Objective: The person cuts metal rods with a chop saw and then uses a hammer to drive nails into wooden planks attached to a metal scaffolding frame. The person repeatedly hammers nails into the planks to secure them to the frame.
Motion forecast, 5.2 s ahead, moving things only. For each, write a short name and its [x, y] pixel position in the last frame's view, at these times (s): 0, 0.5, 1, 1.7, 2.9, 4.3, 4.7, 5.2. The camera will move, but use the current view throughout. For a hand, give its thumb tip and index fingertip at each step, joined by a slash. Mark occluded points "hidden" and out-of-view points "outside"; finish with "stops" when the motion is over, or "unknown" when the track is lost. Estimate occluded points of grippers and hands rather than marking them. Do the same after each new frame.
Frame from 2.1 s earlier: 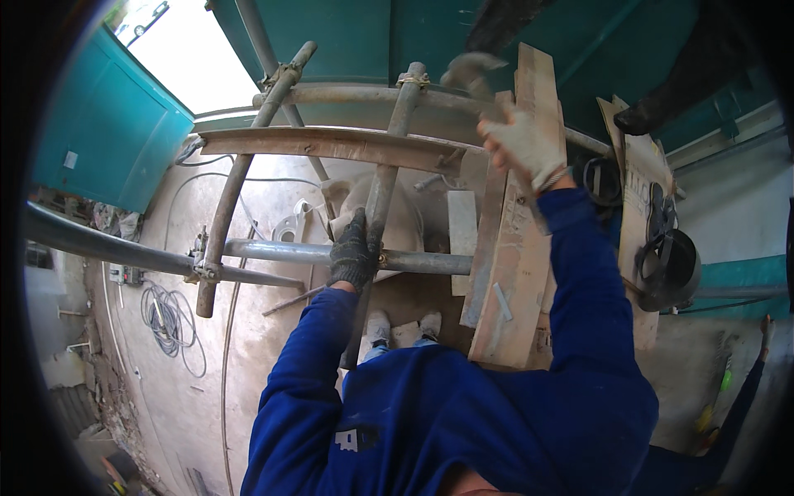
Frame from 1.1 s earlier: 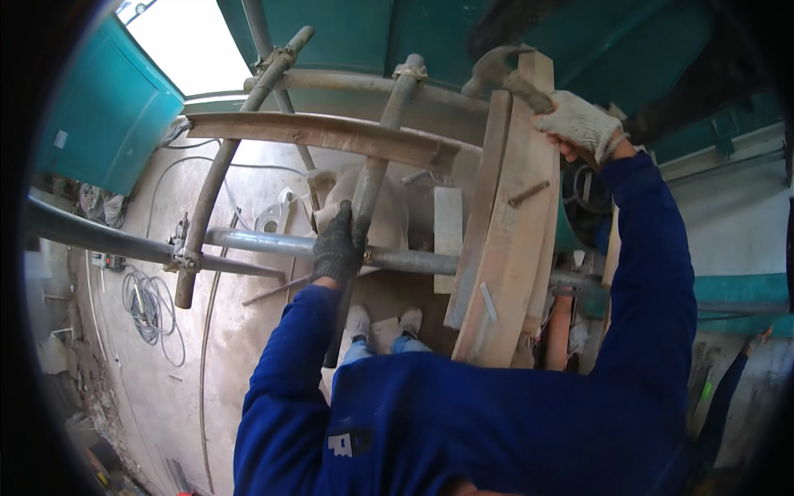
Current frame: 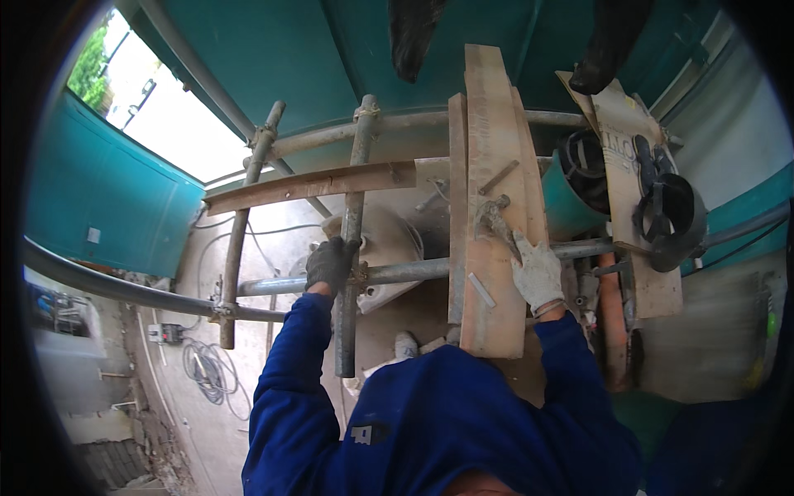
left hand: [354, 238]/[339, 231] [403, 169]/[379, 162] [375, 167]/[371, 166] [369, 169]/[366, 168] [373, 168]/[365, 165] [367, 169]/[358, 166] [383, 166]/[374, 166] [379, 169]/[371, 168]
right hand: [514, 261]/[520, 230] [495, 252]/[510, 233] [496, 254]/[510, 238] [492, 253]/[507, 240] [492, 254]/[507, 240] [493, 252]/[507, 237] stops

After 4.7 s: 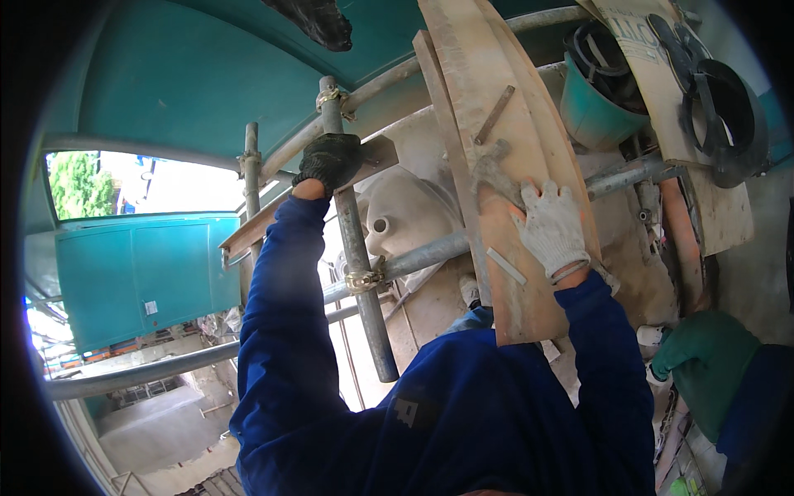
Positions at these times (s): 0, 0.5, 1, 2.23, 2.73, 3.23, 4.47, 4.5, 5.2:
left hand: [358, 151]/[351, 154] [358, 155]/[350, 156] [364, 150]/[356, 153] [369, 153]/[365, 151] [374, 157]/[375, 156] [377, 150]/[379, 145] [366, 142]/[369, 148] [366, 142]/[368, 148] [392, 125]/[381, 108]

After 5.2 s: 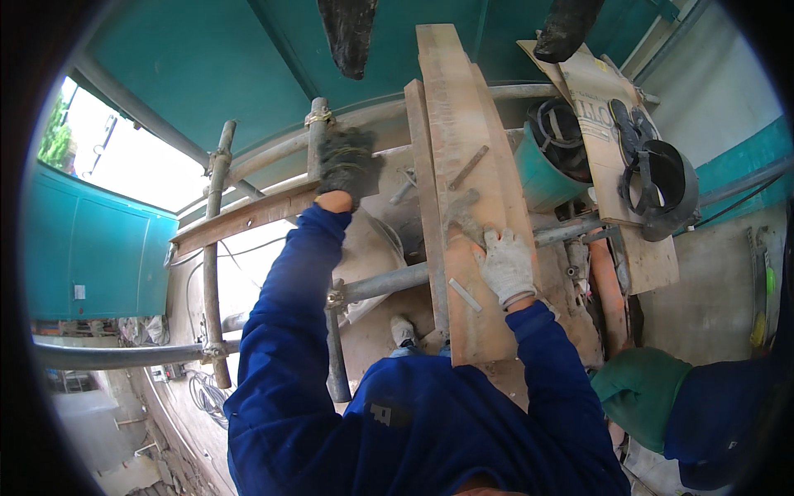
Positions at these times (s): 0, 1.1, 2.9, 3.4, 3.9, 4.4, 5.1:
claw hammer: [470, 226] [470, 226] [470, 226] [469, 226] [456, 309] [425, 369] [365, 214]
rusty angle iron bar: [275, 206] [273, 208] [273, 207] [267, 211] [250, 217] [299, 203] [281, 195]
left hand: [379, 159]/[372, 141] [358, 178]/[348, 179] [347, 177]/[346, 176] [340, 176]/[334, 178] [354, 160]/[334, 161] [351, 178]/[336, 166] [330, 141]/[332, 127]
right hand: [478, 249]/[492, 227] [477, 250]/[491, 226] [479, 252]/[492, 227] [476, 249]/[491, 228] [444, 334]/[445, 326] [413, 363]/[414, 362] [378, 229]/[363, 235]

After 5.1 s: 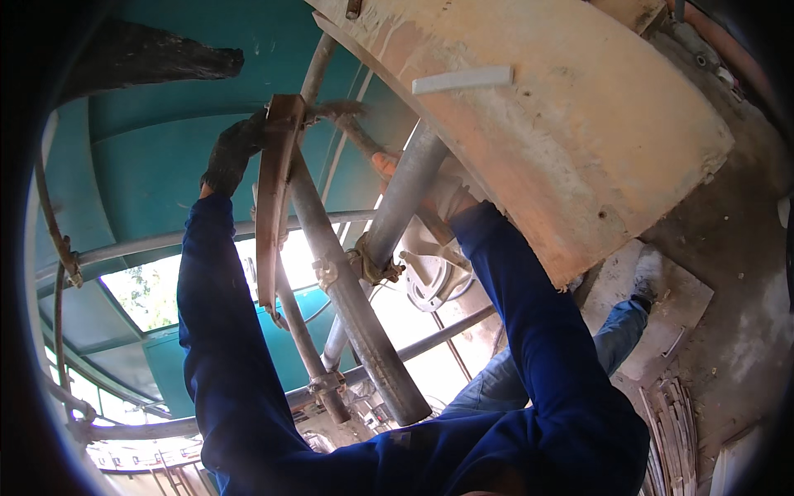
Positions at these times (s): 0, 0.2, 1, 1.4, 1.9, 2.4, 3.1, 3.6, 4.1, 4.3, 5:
claw hammer: [366, 143] [407, 127] [380, 134] [373, 130] [389, 131] [356, 147] [392, 136] [350, 148] [484, 226] [551, 316] [651, 329]
rusty angle iron bar: [272, 198] [271, 195] [269, 197] [269, 199] [271, 198] [273, 195] [272, 195] [271, 196] [272, 193] [272, 193] [282, 186]
left hand: [255, 121]/[263, 111] [254, 119]/[261, 113] [258, 131]/[257, 105] [253, 118]/[256, 107] [252, 112]/[260, 120] [257, 100]/[263, 101] [259, 99]/[260, 119] [256, 107]/[257, 133] [261, 114]/[260, 136] [259, 108]/[258, 131] [301, 121]/[298, 111]
right hand: [397, 145]/[394, 167] [403, 149]/[400, 169] [403, 151]/[400, 171] [404, 149]/[401, 168] [403, 150]/[402, 168] [406, 147]/[405, 165] [413, 145]/[412, 163] [410, 146]/[410, 162] [506, 208]/[502, 222] [541, 238]/[536, 251] [647, 321]/[641, 334]

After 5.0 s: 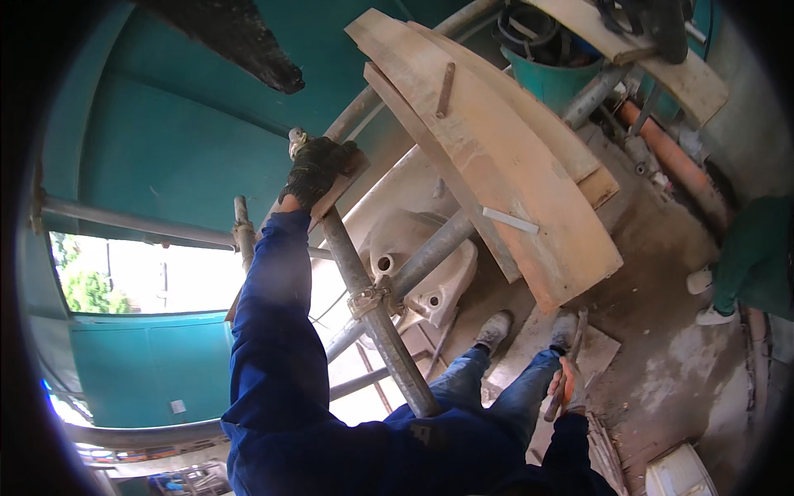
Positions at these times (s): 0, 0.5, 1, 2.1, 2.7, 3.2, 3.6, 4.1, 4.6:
claw hammer: [569, 362] [619, 426] [638, 306] [274, 144] [464, 223] [568, 285] [527, 289] [509, 289] [481, 284]
rusty angle iron bar: [310, 217] [278, 252] [287, 252] [299, 251] [288, 252] [279, 259] [272, 257] [266, 262] [278, 254]
left hand: [345, 168]/[343, 157] [359, 160]/[359, 147] [370, 158]/[352, 149] [346, 206]/[337, 185] [364, 156]/[358, 160] [358, 155]/[349, 156] [349, 161]/[346, 156] [349, 159]/[343, 162] [312, 167]/[315, 169]
right hand: [566, 357]/[561, 367] [621, 415]/[622, 415] [587, 363]/[618, 328] [299, 171]/[293, 137] [455, 312]/[479, 302] [545, 351]/[554, 343] [516, 351]/[526, 344] [501, 348]/[513, 348] [443, 315]/[447, 277]

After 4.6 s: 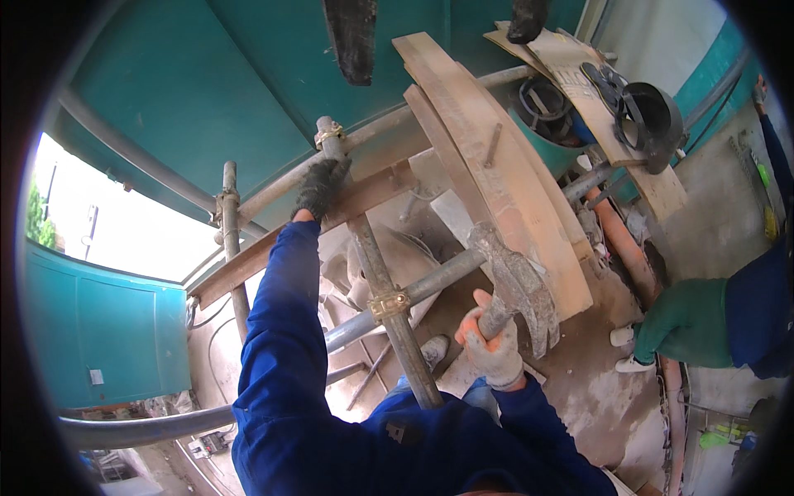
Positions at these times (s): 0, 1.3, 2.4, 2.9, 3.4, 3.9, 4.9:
claw hammer: [502, 304] [508, 292] [481, 360] [487, 353] [484, 366] [509, 376] [536, 211]
rusty angle iron bar: [279, 238] [279, 240] [337, 209] [260, 258] [273, 244] [293, 236] [298, 231]
left hand: [347, 163]/[341, 165] [393, 167]/[385, 164] [390, 164]/[377, 164] [410, 164]/[388, 164] [399, 171]/[386, 167] [397, 165]/[391, 161] [419, 151]/[406, 149]
right hand: [468, 324]/[474, 294] [491, 323]/[497, 317] [484, 387]/[490, 384] [487, 377]/[493, 382] [482, 396]/[489, 399] [508, 398]/[512, 401] [567, 238]/[565, 213]

